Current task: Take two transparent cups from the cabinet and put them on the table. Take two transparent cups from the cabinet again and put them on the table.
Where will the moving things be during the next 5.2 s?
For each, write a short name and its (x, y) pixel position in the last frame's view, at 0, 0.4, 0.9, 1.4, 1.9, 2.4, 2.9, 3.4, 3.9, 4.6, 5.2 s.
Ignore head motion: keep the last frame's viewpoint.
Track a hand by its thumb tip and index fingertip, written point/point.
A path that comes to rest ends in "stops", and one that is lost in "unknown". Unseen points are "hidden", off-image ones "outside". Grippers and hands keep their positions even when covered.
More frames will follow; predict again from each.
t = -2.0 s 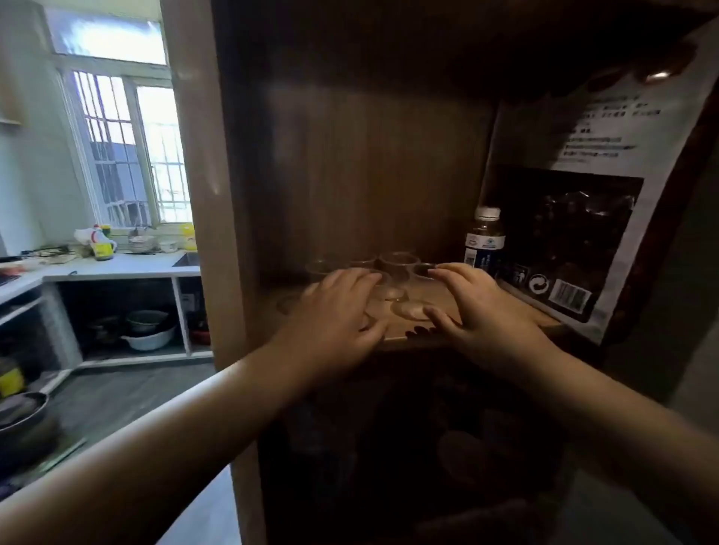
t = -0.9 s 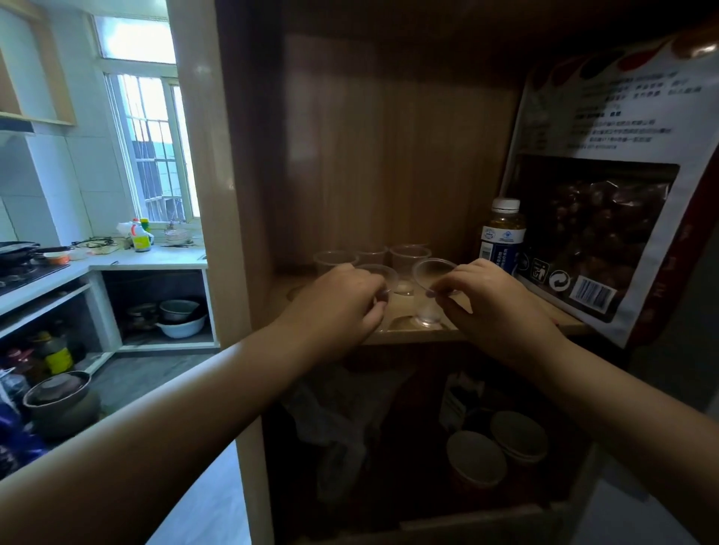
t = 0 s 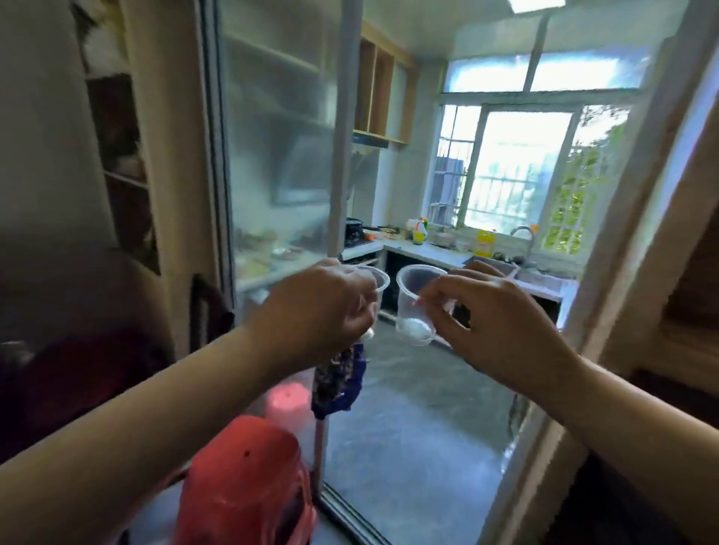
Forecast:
transparent plastic cup: (366, 299) outside outside outside outside outside outside outside outside outside hidden
transparent plastic cup: (419, 303) outside outside outside outside outside outside outside outside stops
left hand: (374, 303)/(371, 305) outside outside outside outside outside outside outside outside outside outside
right hand: (423, 305)/(420, 309) outside outside outside outside outside outside outside outside outside outside

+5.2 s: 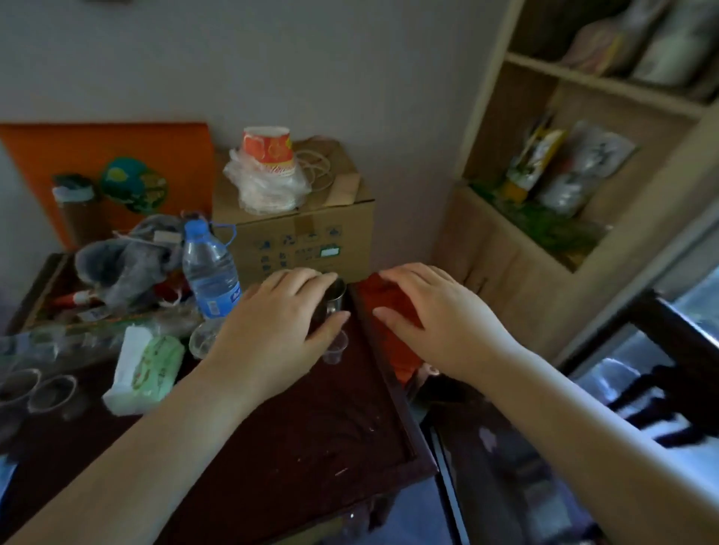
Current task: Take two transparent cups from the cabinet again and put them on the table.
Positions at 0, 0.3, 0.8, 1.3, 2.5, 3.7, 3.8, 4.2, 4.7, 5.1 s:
left hand: (347, 310)/(336, 270) (531, 342)/(499, 263) unknown
right hand: (375, 305)/(377, 266) (559, 355)/(564, 269) unknown

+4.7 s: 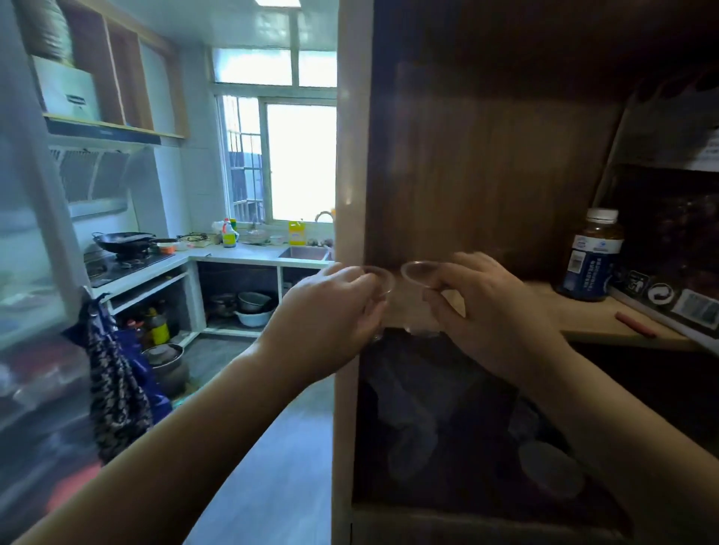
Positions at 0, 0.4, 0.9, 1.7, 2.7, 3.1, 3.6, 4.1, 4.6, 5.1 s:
transparent plastic cup: (373, 299) outside hidden hidden hidden hidden hidden hidden hidden hidden
transparent plastic cup: (424, 297) (43, 363) hidden hidden hidden hidden hidden hidden hidden hidden
left hand: (383, 297)/(380, 295) outside unknown
right hand: (427, 290)/(422, 287) (28, 358)/(34, 367) unknown

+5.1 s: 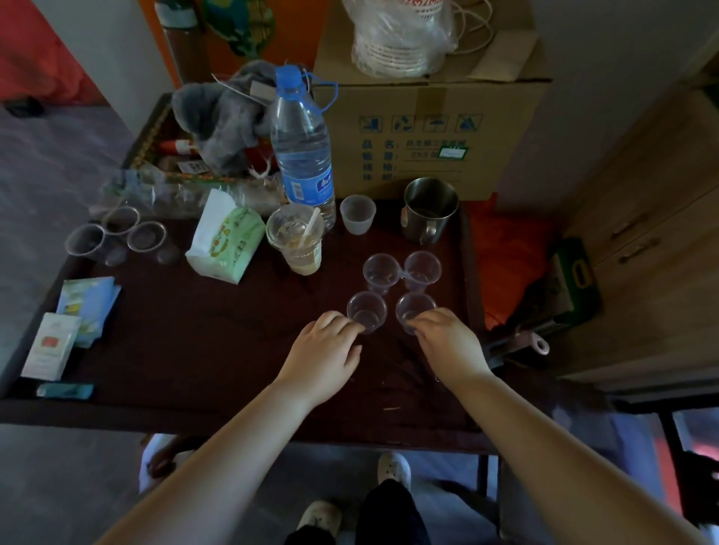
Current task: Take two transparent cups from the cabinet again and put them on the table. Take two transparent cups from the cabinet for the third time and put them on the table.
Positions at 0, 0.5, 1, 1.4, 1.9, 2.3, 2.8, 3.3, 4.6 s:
left hand: (361, 343)/(364, 322) (362, 339)/(367, 314) (512, 400)/(537, 347) unknown
right hand: (421, 333)/(407, 322) (421, 327)/(411, 310) (667, 436)/(684, 375) unknown

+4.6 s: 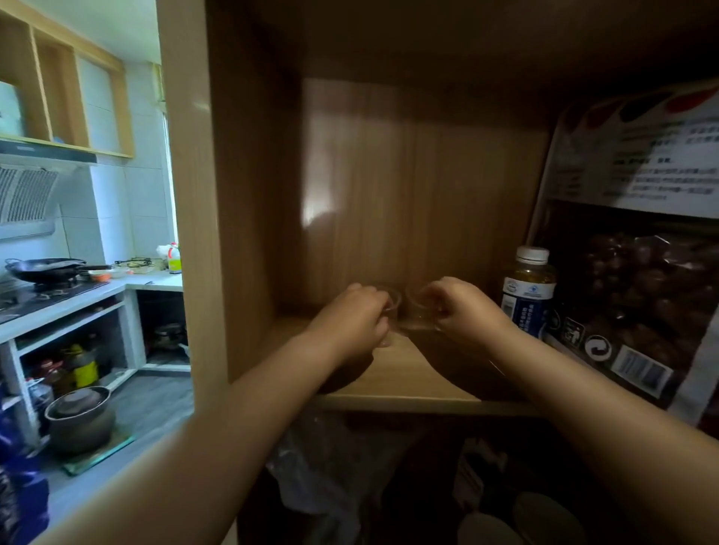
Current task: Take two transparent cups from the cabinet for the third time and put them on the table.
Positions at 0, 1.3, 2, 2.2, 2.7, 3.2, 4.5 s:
transparent plastic cup: (383, 311) outside hidden hidden hidden hidden hidden
transparent plastic cup: (424, 306) outside hidden hidden hidden hidden hidden
left hand: (390, 315)/(394, 314) outside unknown
right hand: (425, 316)/(416, 295) outside unknown

